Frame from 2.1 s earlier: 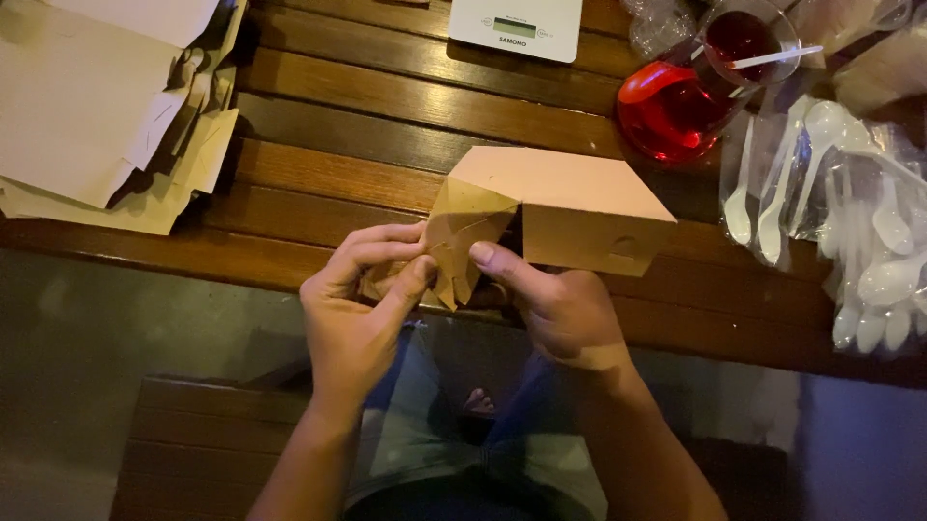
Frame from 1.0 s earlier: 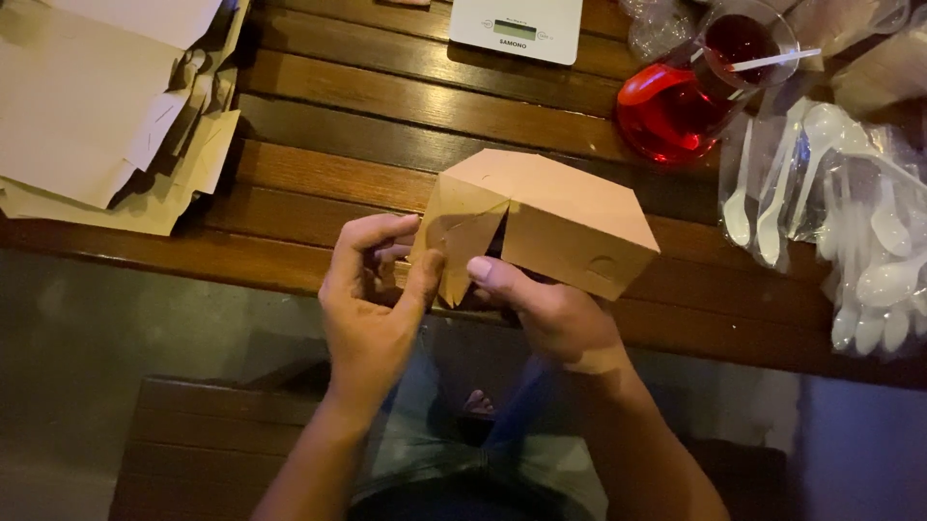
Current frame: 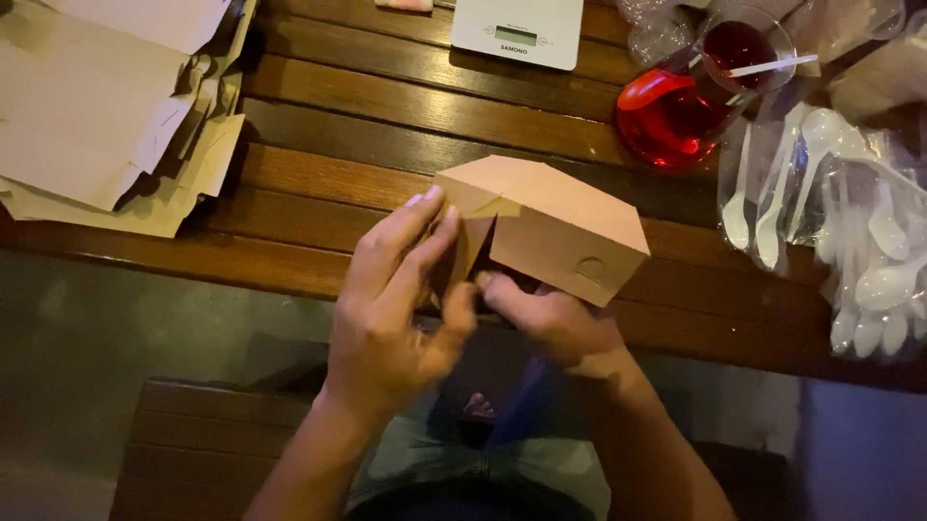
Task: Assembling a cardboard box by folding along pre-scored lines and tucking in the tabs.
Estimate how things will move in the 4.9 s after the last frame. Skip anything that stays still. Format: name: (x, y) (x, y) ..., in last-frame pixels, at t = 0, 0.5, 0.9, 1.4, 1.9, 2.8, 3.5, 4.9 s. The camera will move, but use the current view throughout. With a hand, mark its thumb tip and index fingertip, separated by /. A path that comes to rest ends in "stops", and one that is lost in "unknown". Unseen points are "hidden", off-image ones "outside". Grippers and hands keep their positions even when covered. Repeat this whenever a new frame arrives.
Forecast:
brown cardboard box: (527, 229) (526, 221) (496, 198) (492, 213) (497, 212) (500, 215) (508, 206) (502, 231)
left hand: (462, 281)/(454, 213) (420, 223)/(401, 144) (405, 225)/(387, 144) (431, 231)/(382, 146) (446, 242)/(380, 146) (479, 134)/(428, 7) (432, 112)/outside (415, 253)/(431, 204)
right hand: (481, 272)/(473, 231) (493, 266)/(473, 214) (540, 257)/(491, 223) (530, 255)/(575, 172) (535, 259)/(595, 157) (552, 133)/(599, 83) (588, 152)/(592, 84) (583, 280)/(594, 236)

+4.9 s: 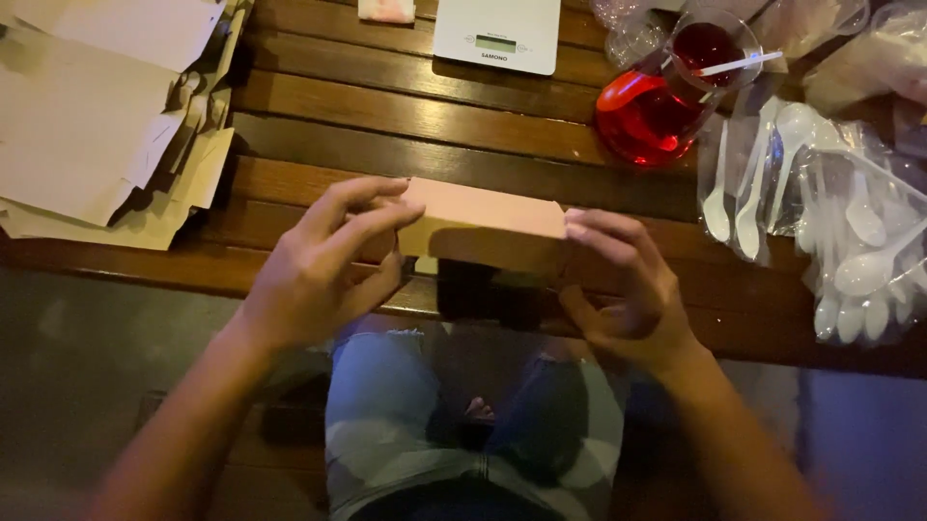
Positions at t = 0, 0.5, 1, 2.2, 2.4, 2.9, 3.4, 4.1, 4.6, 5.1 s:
brown cardboard box: (484, 232) (484, 230) (506, 203) (492, 205) (486, 208) (491, 195) (474, 194) (473, 193) (484, 194) (489, 191)
left hand: (401, 256)/(413, 208) (409, 276)/(422, 226) (464, 293)/(424, 200) (464, 290)/(431, 213) (466, 292)/(433, 189) (482, 250)/(451, 158) (465, 234)/(431, 160) (468, 236)/(430, 162) (477, 245)/(451, 171) (492, 244)/(456, 167)
right hand: (565, 276)/(572, 233) (533, 314)/(594, 214) (552, 243)/(615, 170) (465, 295)/(519, 181) (469, 304)/(519, 189) (514, 235)/(525, 203) (498, 243)/(499, 220) (499, 235)/(488, 219) (507, 230)/(516, 219) (519, 227)/(520, 215)

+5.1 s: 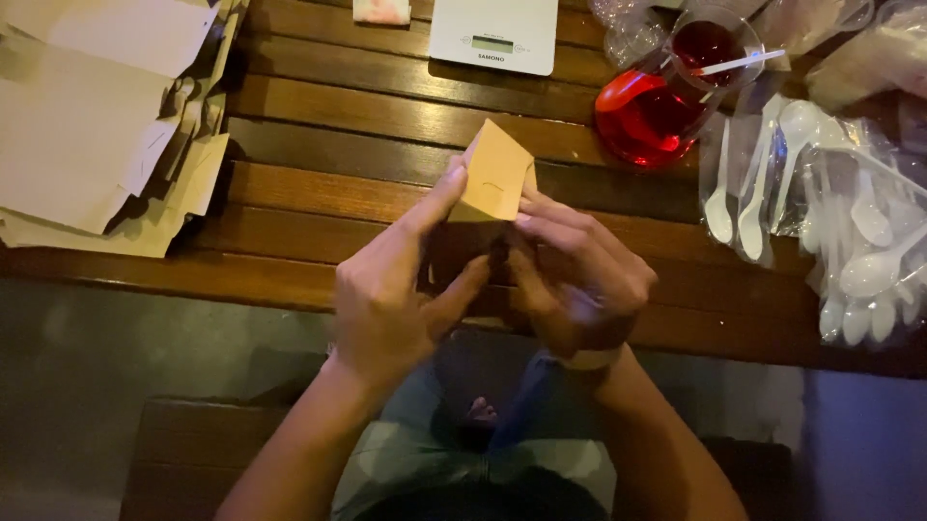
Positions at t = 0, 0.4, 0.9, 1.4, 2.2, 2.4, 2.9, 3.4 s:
brown cardboard box: (484, 200) (488, 205) (497, 231) (503, 231) (474, 209) stops
left hand: (487, 253)/(450, 176) (506, 282)/(453, 161) (443, 289)/(424, 149) (444, 280)/(438, 165) (468, 262)/(438, 218) (469, 233)/(441, 166) (468, 235)/(437, 165) (505, 287)/(501, 167)
right hand: (515, 236)/(515, 224) (520, 252)/(536, 188) (547, 258)/(583, 176) (556, 261)/(578, 183) (496, 274)/(534, 221) (506, 242)/(525, 183) (510, 241)/(524, 183) (538, 248)/(547, 182)

